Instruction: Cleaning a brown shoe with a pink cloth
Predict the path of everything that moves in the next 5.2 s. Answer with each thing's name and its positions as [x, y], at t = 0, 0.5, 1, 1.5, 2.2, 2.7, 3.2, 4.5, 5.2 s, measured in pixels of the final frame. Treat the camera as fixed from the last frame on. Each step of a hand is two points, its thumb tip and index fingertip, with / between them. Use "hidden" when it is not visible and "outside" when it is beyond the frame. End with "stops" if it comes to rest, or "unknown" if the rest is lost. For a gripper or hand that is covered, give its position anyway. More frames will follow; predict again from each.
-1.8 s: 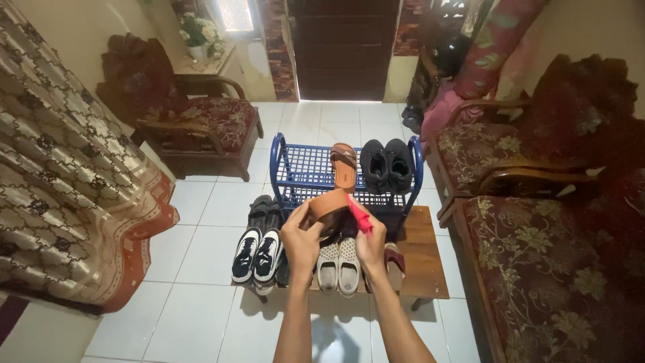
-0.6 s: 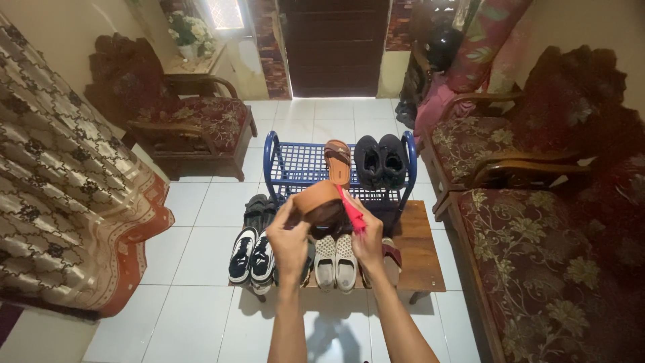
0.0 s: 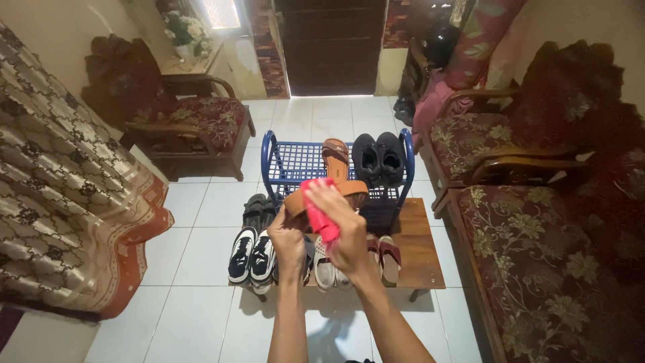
pink cloth: [319, 209] [355, 200] [367, 195] [316, 206] [355, 200] [361, 197] [317, 210] [336, 205] [354, 199]
brown cross-strap sandal: [324, 199] [315, 200] [314, 197] [331, 198] [321, 201] [316, 198] [322, 198] [312, 198] [311, 200]
left hand: [308, 213]/[300, 194] [303, 211]/[294, 196] [297, 211]/[288, 197] [309, 210]/[304, 196] [312, 211]/[303, 194] [301, 212]/[291, 197] [305, 213]/[295, 194] [292, 203]/[283, 199] [294, 204]/[281, 198]
right hand: [317, 211]/[308, 187] [358, 198]/[349, 178] [375, 201]/[363, 175] [314, 209]/[307, 186] [361, 211]/[352, 182] [365, 198]/[361, 178] [324, 212]/[315, 185] [344, 216]/[336, 184] [364, 215]/[353, 185]

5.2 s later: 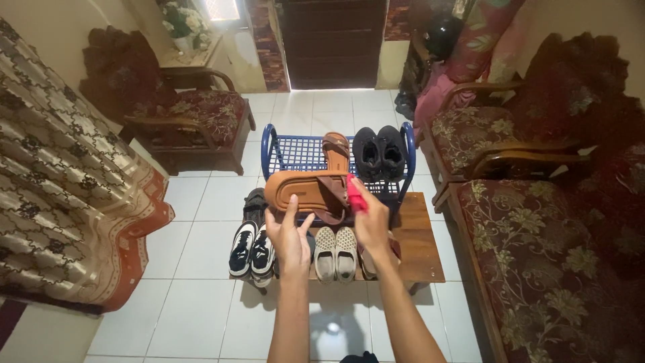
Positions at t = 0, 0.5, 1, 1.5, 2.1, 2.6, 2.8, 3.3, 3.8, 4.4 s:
pink cloth: [355, 195] [350, 203] [349, 196] [373, 189] [329, 202] [339, 195] [330, 196] [341, 196] [347, 197] [366, 199]
brown cross-strap sandal: [310, 196] [299, 191] [308, 195] [297, 191] [298, 193] [302, 193] [303, 195] [300, 189] [304, 193] [334, 189]
left hand: [293, 200]/[281, 193] [273, 200]/[256, 195] [286, 202]/[271, 195] [270, 202]/[253, 194] [276, 201]/[260, 196] [277, 200]/[262, 196] [281, 204]/[258, 206] [271, 201]/[256, 194] [276, 205]/[265, 209] [300, 207]/[298, 199]
right hand: [365, 210]/[354, 180] [358, 207]/[343, 186] [351, 204]/[344, 177] [376, 199]/[375, 177] [336, 211]/[322, 192] [351, 209]/[338, 175] [338, 213]/[323, 180] [350, 209]/[339, 175] [348, 206]/[353, 176] [351, 195]/[368, 176]

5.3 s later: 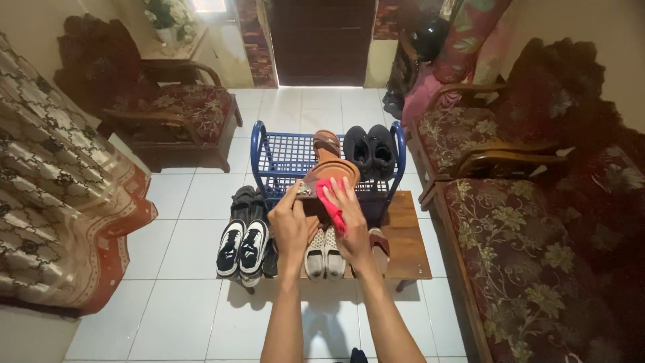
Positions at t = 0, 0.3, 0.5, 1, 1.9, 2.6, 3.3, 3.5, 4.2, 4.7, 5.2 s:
pink cloth: [331, 203] [303, 194] [292, 190] [291, 181] [322, 152] [333, 149] [333, 146] [334, 142] [394, 169] [422, 214] [391, 263]
brown cross-strap sandal: [324, 192] [310, 203] [275, 220] [263, 208] [293, 154] [303, 147] [305, 145] [308, 136] [271, 135] stops
brown cross-strap sandal: [326, 146] [326, 146] [326, 146] [326, 146] [326, 146] [326, 154] [328, 147] [329, 144] [299, 136] stops
left hand: [295, 198]/[297, 180] [291, 215]/[293, 195] [271, 216]/[275, 200] [259, 202]/[265, 187] [281, 153]/[280, 150] [293, 147]/[293, 143] [296, 148]/[297, 144] [301, 137]/[292, 125] [378, 159]/[379, 157] [407, 204]/[408, 200] [361, 249]/[358, 245]
right hand: [333, 210]/[326, 188] [311, 207]/[298, 178] [302, 201]/[289, 171] [298, 194]/[282, 170] [321, 153]/[321, 143] [338, 157]/[335, 140] [336, 156]/[337, 136] [335, 152]/[337, 133] [395, 165]/[396, 160] [414, 211]/[416, 203] [389, 262]/[387, 268]

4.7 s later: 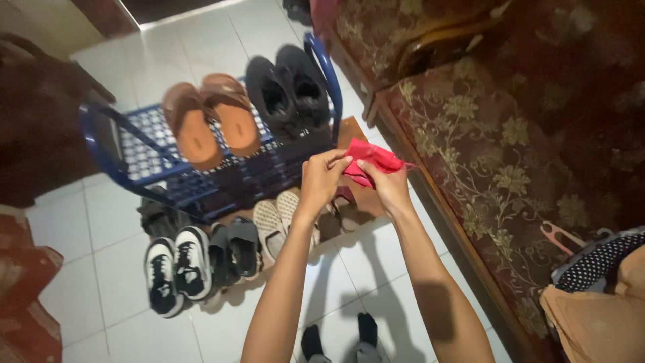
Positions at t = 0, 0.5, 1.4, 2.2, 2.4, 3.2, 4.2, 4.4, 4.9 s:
pink cloth: [371, 161] [353, 211] [357, 201] [400, 176] [399, 176] [330, 201] [102, 310] [110, 295] [70, 317]
maroon wedge sandal: [348, 207] [348, 207] [337, 199] [358, 167] [358, 151] [242, 203] [135, 276] [146, 266] [110, 280]
left hand: [349, 158]/[349, 151] [316, 213]/[312, 210] [326, 191]/[326, 188] [321, 168]/[316, 158] [333, 166]/[341, 160] [211, 205]/[229, 182] [164, 274]/[186, 261] [188, 266]/[190, 275] [149, 290]/[153, 282]
right hand: [360, 162]/[360, 150] [350, 211]/[351, 218] [350, 200]/[353, 205] [386, 170]/[387, 179] [384, 173]/[383, 177] [329, 207]/[327, 193] [141, 327]/[65, 287] [136, 327]/[75, 281] [120, 335]/[34, 306]

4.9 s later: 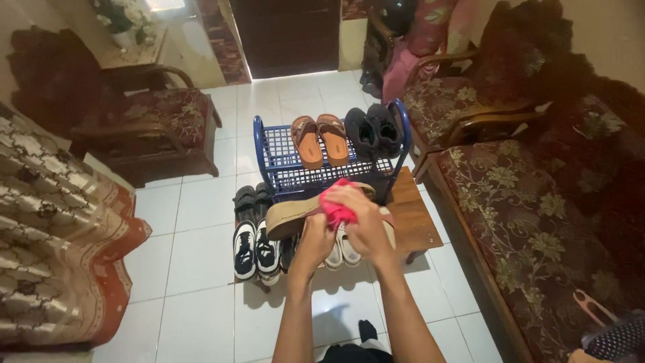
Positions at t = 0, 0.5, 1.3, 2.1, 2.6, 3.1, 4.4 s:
pink cloth: [338, 204] [346, 191] [364, 183] [356, 183] [345, 188] [348, 178] [338, 185]
maroon wedge sandal: [314, 211] [314, 193] [344, 189] [329, 178] [328, 190] [326, 180] [333, 176]
left hand: [334, 221]/[335, 218] [336, 216]/[335, 208] [325, 183]/[300, 164] [318, 177]/[334, 186] [307, 179]/[313, 199] [295, 189]/[298, 194] [309, 189]/[309, 188]
right hand: [352, 219]/[329, 194] [350, 205]/[336, 180] [368, 187]/[359, 167] [355, 188]/[353, 171] [348, 195]/[341, 179] [346, 189]/[339, 170] [339, 187]/[328, 168]

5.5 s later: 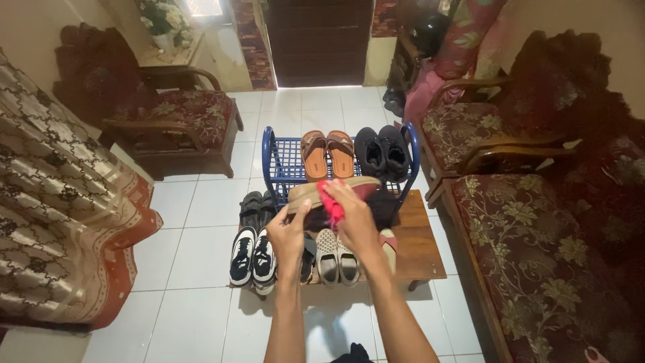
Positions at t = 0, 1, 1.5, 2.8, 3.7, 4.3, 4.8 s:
pink cloth: [331, 202] [361, 192] [358, 188] [355, 192] [335, 200] [318, 207] [326, 204]
left hand: [306, 203]/[306, 202] [291, 199]/[294, 196] [283, 196]/[292, 195] [291, 199]/[300, 200] [300, 203]/[300, 200] stops
right hand: [335, 210]/[324, 183] [361, 193]/[354, 178] [354, 193]/[346, 176] [356, 193]/[348, 173] [341, 207]/[324, 186] [316, 217]/[307, 190] [334, 211]/[321, 186]

